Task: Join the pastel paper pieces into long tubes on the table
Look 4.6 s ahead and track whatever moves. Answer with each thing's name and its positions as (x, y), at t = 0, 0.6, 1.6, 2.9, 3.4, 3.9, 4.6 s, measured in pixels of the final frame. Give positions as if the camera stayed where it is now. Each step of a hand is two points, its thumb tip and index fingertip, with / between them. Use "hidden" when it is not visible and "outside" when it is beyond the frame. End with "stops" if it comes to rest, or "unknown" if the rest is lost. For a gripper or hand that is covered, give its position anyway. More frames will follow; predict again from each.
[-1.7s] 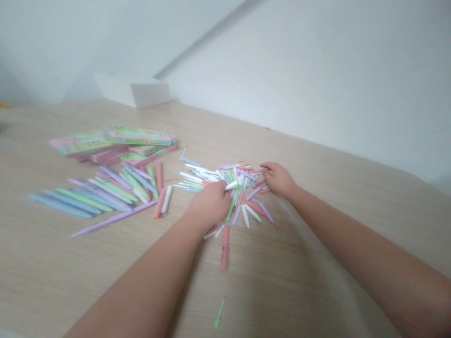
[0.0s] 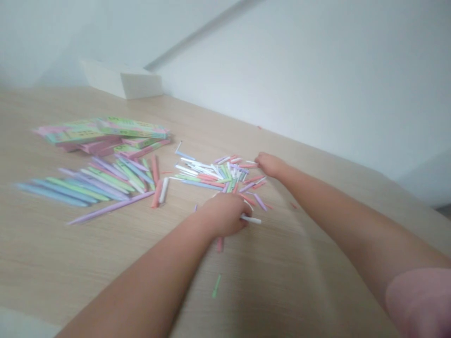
white pen body: (250, 220) (248, 225) (249, 223) (249, 230) (251, 232) (253, 227) (252, 222)
thin white pen refill: hidden (320, 217) (345, 198) (313, 220) (262, 200) (269, 205) (281, 215)
small purple pen cap: hidden (320, 200) (336, 205) hidden hidden hidden hidden
left hand: (245, 223)/(245, 223) (244, 227)/(248, 219) (246, 211)/(245, 209) (247, 214)/(240, 218) (247, 211)/(248, 211) (252, 210)/(251, 212) (250, 207)/(251, 210)
right hand: (256, 170)/(255, 164) (310, 226)/(309, 220) (335, 195)/(328, 196) (310, 222)/(300, 213) (262, 202)/(251, 194) unknown

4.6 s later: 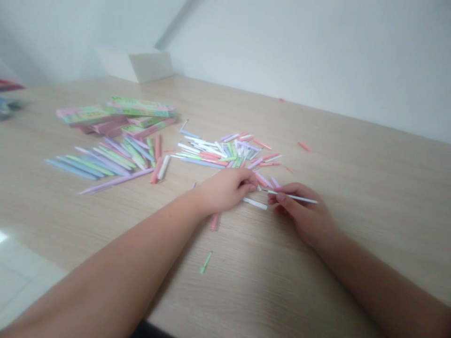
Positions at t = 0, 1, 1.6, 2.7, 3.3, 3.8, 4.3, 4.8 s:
white pen body: (255, 203) (255, 203) (255, 203) (252, 201) (259, 186) (263, 187) (262, 168) (258, 169)
thin white pen refill: (291, 196) (292, 197) (290, 197) (294, 187) (292, 190) (287, 188) (281, 157) (277, 161)
left hand: (253, 186)/(255, 190) (251, 186)/(253, 189) (255, 189)/(257, 191) (258, 209)/(259, 194) (251, 186)/(253, 188) (255, 186)/(259, 189) (255, 173)/(259, 178) (251, 174)/(254, 179)
right hand: (276, 194)/(275, 194) (276, 193)/(276, 195) (274, 195)/(274, 195) (286, 189)/(285, 197) (291, 189)/(289, 191) (282, 194)/(281, 178) (253, 190)/(255, 182) (247, 182)/(246, 177)

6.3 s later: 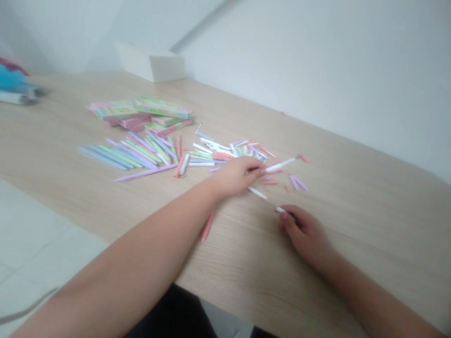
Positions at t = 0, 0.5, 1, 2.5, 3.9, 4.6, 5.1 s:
white pen body: (271, 169) (268, 194) (268, 196) (274, 205) (271, 203) (271, 199) (273, 207)
thin white pen refill: (288, 161) (285, 198) (284, 201) hidden hidden hidden hidden
white tapered pen tip section: (280, 210) (308, 211) (306, 211) (290, 211) (288, 211) (285, 207) (287, 212)
left hand: (264, 171)/(264, 175) (263, 192)/(263, 195) (263, 194)/(263, 196) (269, 203)/(267, 205) (279, 206)/(262, 207) (277, 202)/(260, 202) (272, 209)/(266, 212)
right hand: (280, 211)/(276, 213) (301, 209)/(296, 206) (299, 210)/(296, 207) (286, 213)/(280, 211) (297, 305)/(297, 259) (280, 224)/(285, 195) (292, 215)/(287, 217)

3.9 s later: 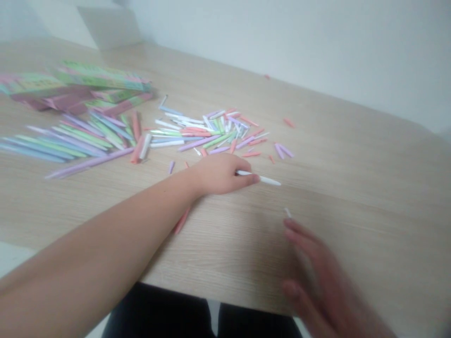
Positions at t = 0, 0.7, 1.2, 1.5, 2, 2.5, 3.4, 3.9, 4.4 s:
white pen body: (252, 177) (252, 172) (256, 180) (254, 178) (255, 181) (261, 185) (269, 172) (261, 156) (258, 146)
white tapered pen tip section: (271, 182) (268, 178) (271, 183) (282, 186) (278, 188) (281, 188) (278, 173) (272, 155) (271, 142)
pink tapered pen barrel: (183, 221) (183, 221) (183, 221) (183, 221) (183, 221) (183, 221) (301, 297) (288, 168) (274, 162)
left hand: (260, 177)/(244, 182) (258, 174)/(242, 177) (254, 182)/(249, 186) (255, 180)/(249, 184) (256, 183)/(252, 185) (258, 186)/(254, 188) (264, 173)/(251, 181) (258, 158)/(253, 166) (255, 149)/(251, 157)
right hand: (282, 277)/(281, 231) (265, 197)/(268, 165) (276, 186)/(272, 189) (272, 185)/(270, 182) (272, 189)/(270, 184) (271, 189)/(266, 187) (294, 295)/(274, 257) (277, 178)/(281, 148) unknown

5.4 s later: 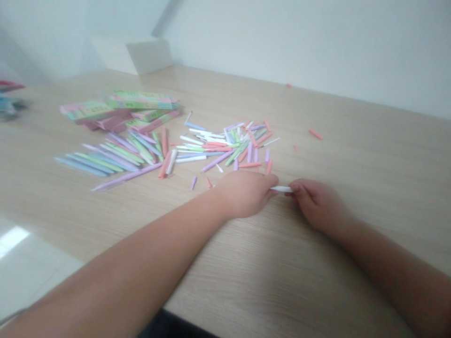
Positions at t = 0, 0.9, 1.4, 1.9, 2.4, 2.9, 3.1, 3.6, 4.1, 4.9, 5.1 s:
white pen body: (278, 189) (280, 189) (279, 187) (280, 183) (262, 163) (241, 154) (240, 156) (241, 156) (264, 181) (260, 175) (249, 169)
white tapered pen tip section: (287, 190) (288, 189) (291, 188) (294, 185) (281, 186) (259, 175) (258, 177) (257, 183) (256, 191) (253, 206) (252, 210)
left hand: (274, 191)/(268, 188) (277, 193)/(273, 189) (275, 192)/(270, 188) (280, 176)/(276, 169) (251, 131)/(273, 166) (230, 121)/(242, 153) (230, 122)/(241, 152) (239, 126)/(244, 156) (281, 154)/(267, 189) (273, 145)/(265, 184) (255, 126)/(257, 167)
right hand: (289, 187)/(291, 201) (291, 187)/(289, 199) (287, 192)/(285, 192) (292, 189)/(288, 191) (278, 196)/(279, 201) (326, 202)/(324, 182) (327, 223)/(331, 195) (311, 227)/(306, 199) (299, 236)/(288, 205) stops

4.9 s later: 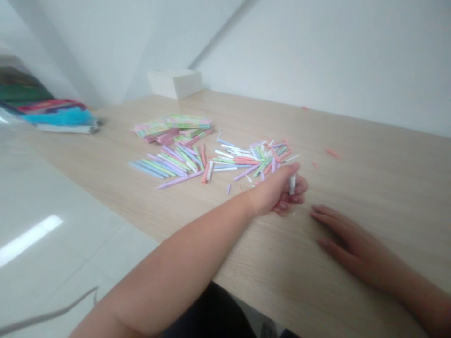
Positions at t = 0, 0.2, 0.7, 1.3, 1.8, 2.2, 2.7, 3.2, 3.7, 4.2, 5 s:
white pen body: (292, 185) (286, 180) (233, 137) (204, 151) (186, 160) stops
white tapered pen tip section: (293, 205) (293, 208) (248, 150) (214, 161) (192, 168) stops
pile of pastel pen parts: (254, 159) (254, 159) (254, 159) (254, 159) (254, 159) (254, 159) (258, 163) (247, 161) (244, 162) (243, 161) (267, 174)
left hand: (304, 164)/(296, 192) (291, 150)/(291, 179) (226, 119)/(233, 135) (182, 146)/(177, 140) (246, 176)/(231, 161) (249, 173)/(239, 160) (252, 174)/(249, 166) (250, 173)/(247, 163) (249, 171)/(245, 163) (252, 175)/(247, 158) (265, 184)/(267, 181)
right hand: (322, 242)/(311, 215) (322, 241)/(312, 215) (322, 239)/(313, 215) (321, 239)/(312, 214) (318, 196)/(324, 180) unknown

